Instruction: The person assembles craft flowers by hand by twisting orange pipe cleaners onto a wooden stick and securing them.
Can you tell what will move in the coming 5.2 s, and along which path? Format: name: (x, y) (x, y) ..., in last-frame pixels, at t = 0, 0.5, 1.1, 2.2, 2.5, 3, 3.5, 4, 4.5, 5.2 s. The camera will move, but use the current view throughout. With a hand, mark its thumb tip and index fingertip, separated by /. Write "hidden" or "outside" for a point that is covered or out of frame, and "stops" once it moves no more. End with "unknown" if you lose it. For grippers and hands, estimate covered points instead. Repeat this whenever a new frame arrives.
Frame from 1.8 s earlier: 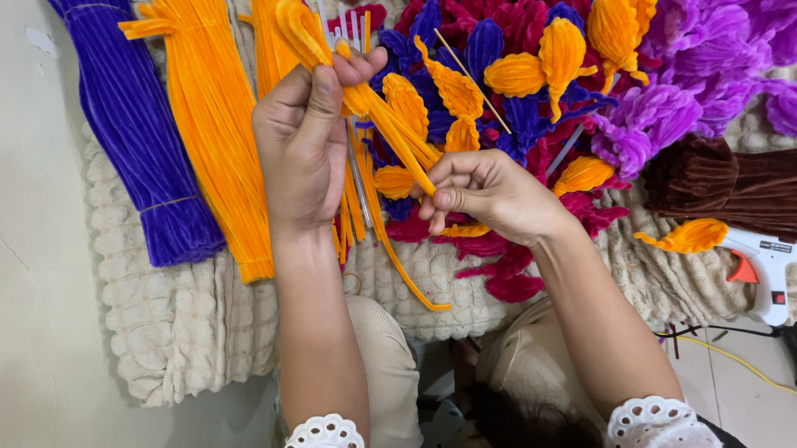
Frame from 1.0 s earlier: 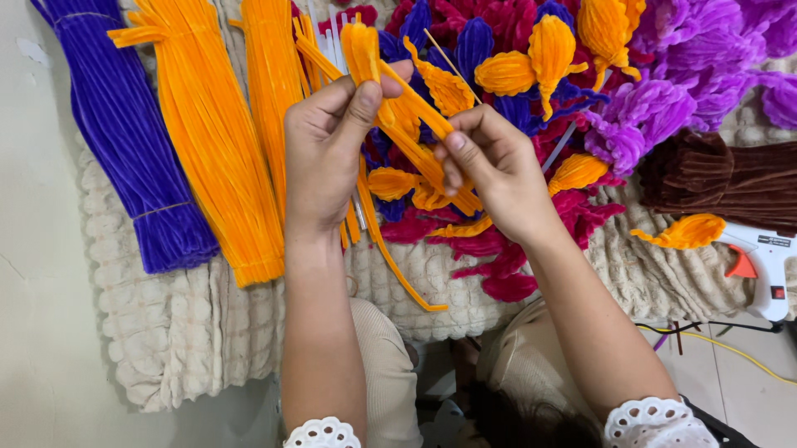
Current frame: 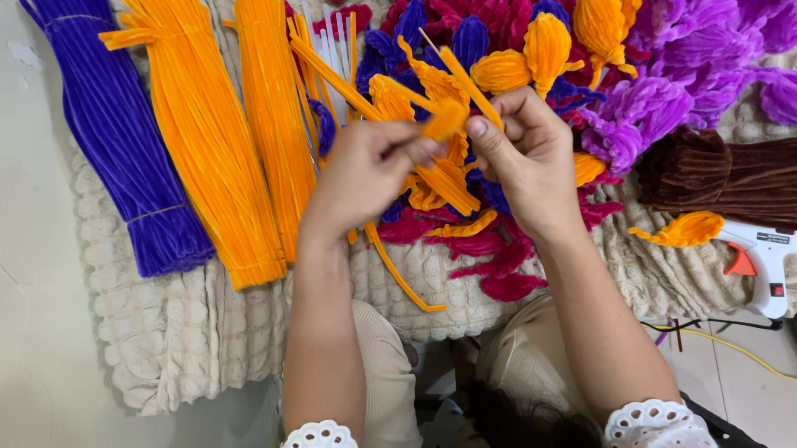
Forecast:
folded orange pipe cleaner bunch: (440, 124) (415, 107) (449, 127) (484, 142) (509, 145) (491, 100) (445, 135) (439, 129) (432, 153) (453, 105)
left hand: (434, 148)/(447, 150) (411, 125)/(424, 133) (436, 145)/(445, 158) (474, 164)/(469, 180) (495, 171)/(499, 177) (491, 132)/(485, 162) (448, 110)/(460, 104) (431, 103)/(445, 106) (443, 171)/(443, 159) (477, 110)/(471, 121)
right hand: (472, 121)/(487, 126) (465, 144)/(452, 129) (457, 135)/(457, 126) (545, 81)/(526, 89) (580, 76)/(583, 71) (497, 100)/(463, 89) (446, 151)/(445, 176) (450, 144)/(447, 179) (455, 179)/(460, 214) (470, 118)/(466, 139)

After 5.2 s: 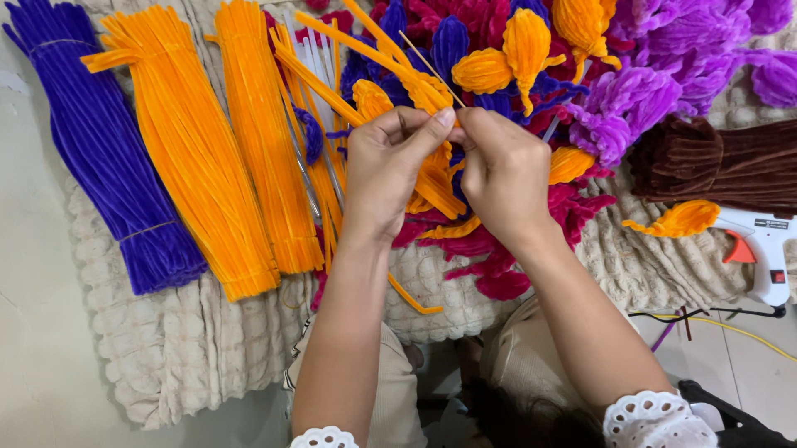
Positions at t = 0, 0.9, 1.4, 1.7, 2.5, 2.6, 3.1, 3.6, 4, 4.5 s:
folded orange pipe cleaner bunch: (438, 106) (468, 135) (436, 137) (417, 131) (384, 104) (394, 112) (382, 123) (373, 128) (358, 119) (369, 123)
thin wooden stick: (441, 80) (441, 80) (441, 80) (441, 80) (441, 80) (441, 80) (456, 58) (505, 54) (516, 49) (506, 62)
left hand: (461, 110)/(457, 122) (467, 136)/(468, 126) (435, 140)/(426, 149) (418, 135)/(419, 151) (390, 108)/(390, 86) (400, 116)/(400, 101) (376, 111)/(379, 109) (369, 124)/(375, 125) (352, 115)/(355, 116) (366, 120)/(369, 123)
right hand: (457, 119)/(454, 140) (479, 139)/(487, 175) (441, 154)/(456, 179) (432, 144)/(442, 158) (464, 106)/(471, 92) (466, 108)/(472, 78) (486, 87)/(489, 91) (511, 70)/(495, 72) (516, 69)/(511, 50) (510, 73)/(513, 64)

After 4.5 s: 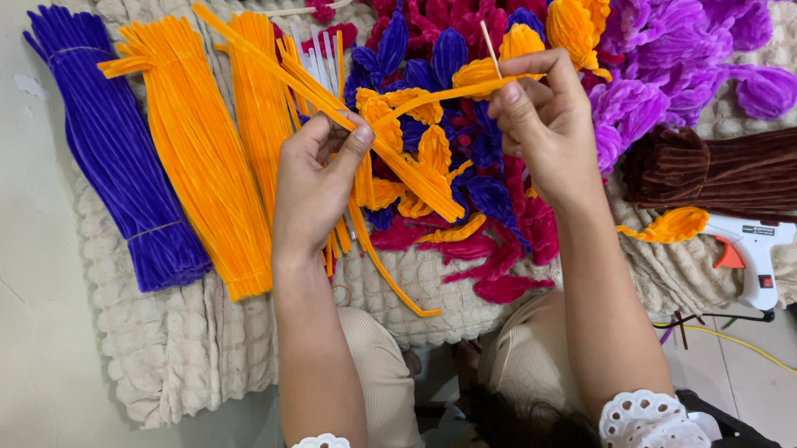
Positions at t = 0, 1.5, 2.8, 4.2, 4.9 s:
folded orange pipe cleaner bunch: (370, 131) (455, 158) (448, 145) (457, 148) (452, 151)
thin wooden stick: (499, 75) (544, 66) hidden (479, 133) hidden
left hand: (367, 128)/(370, 131) (465, 165)/(458, 161) (452, 143)/(451, 153) (467, 149)/(464, 154) (444, 154)/(441, 162)
right hand: (504, 85)/(507, 76) (554, 82)/(536, 85) (529, 190)/(501, 198) (505, 142)/(483, 145) (505, 156)/(479, 160)

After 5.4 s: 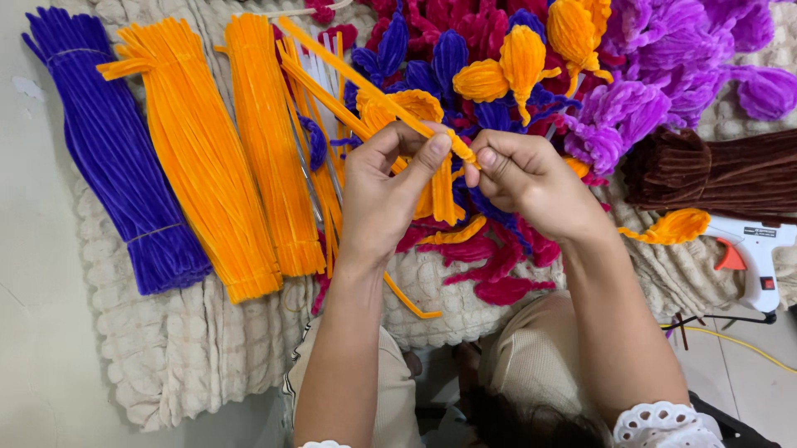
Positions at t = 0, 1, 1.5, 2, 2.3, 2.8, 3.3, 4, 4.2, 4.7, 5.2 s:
folded orange pipe cleaner bunch: (453, 149) (438, 148) (410, 140) (405, 119) (433, 157) (398, 152) (374, 143) (454, 170) (427, 153) (431, 158) (442, 166)
thin wooden stick: hidden hidden (433, 158) (487, 112) (529, 92) (543, 91) (437, 235) (625, 65) (502, 272) (589, 98) (563, 88)
left hand: (451, 136)/(452, 131) (438, 127)/(444, 121) (396, 113)/(403, 108) (402, 137)/(405, 125) (428, 165)/(424, 171) (402, 162)/(409, 151) (368, 127)/(371, 130) (471, 173)/(466, 171) (442, 153)/(437, 152) (456, 159)/(450, 165) (466, 167)/(459, 171)
right hand: (482, 148)/(468, 181) (460, 160)/(445, 184) (448, 166)/(431, 160) (484, 133)/(491, 118) (533, 105)/(525, 117) (545, 107)/(546, 113) (446, 231)/(443, 245) (599, 94)/(604, 103) (515, 259)/(508, 287) (581, 129)/(577, 150) (548, 117)/(551, 138)

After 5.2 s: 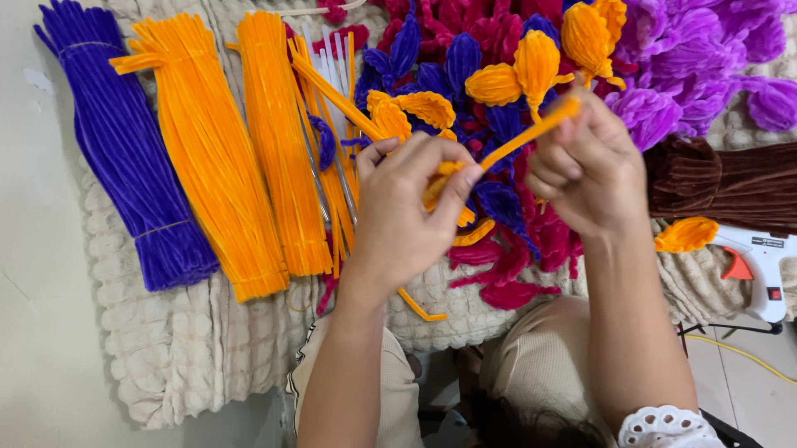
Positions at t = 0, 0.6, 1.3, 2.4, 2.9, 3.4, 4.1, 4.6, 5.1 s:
folded orange pipe cleaner bunch: (455, 168) (442, 149) (445, 158) (449, 159) (448, 157) (436, 139) (444, 154) (448, 154) (450, 167)
thin wooden stick: (578, 93) (543, 99) (464, 198) (537, 160) (504, 155) (469, 149) hidden hidden hidden
left hand: (480, 170)/(472, 173) (466, 146)/(460, 155) (457, 148)/(452, 153) (452, 158)/(449, 165) (479, 155)/(481, 143) (433, 124)/(436, 114) (454, 138)/(455, 126) (463, 140)/(463, 123) (460, 158)/(466, 149)
right hand: (562, 122)/(564, 143) (549, 118)/(523, 132) (488, 196)/(465, 204) (510, 154)/(483, 154) (497, 166)/(489, 197) (451, 151)/(458, 142) (464, 152)/(456, 188) (473, 160)/(459, 166) (476, 179)/(467, 215)

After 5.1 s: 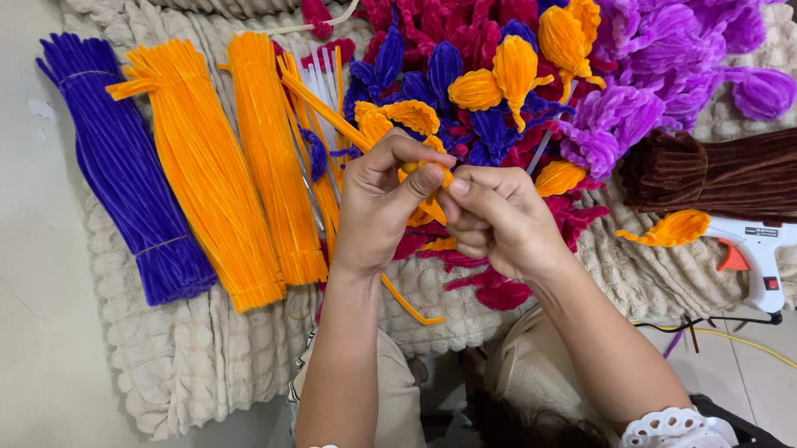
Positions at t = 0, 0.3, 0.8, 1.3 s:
folded orange pipe cleaner bunch: (430, 173) (418, 148) (358, 140) (433, 162)
thin wooden stick: hidden hidden (439, 165) (444, 112)
left hand: (438, 163)/(444, 154) (433, 141)/(436, 130) (359, 124)/(362, 114) (439, 151)/(410, 119)
right hand: (457, 183)/(450, 219) (443, 155)/(424, 174) (444, 181)/(441, 131) (442, 153)/(429, 136)

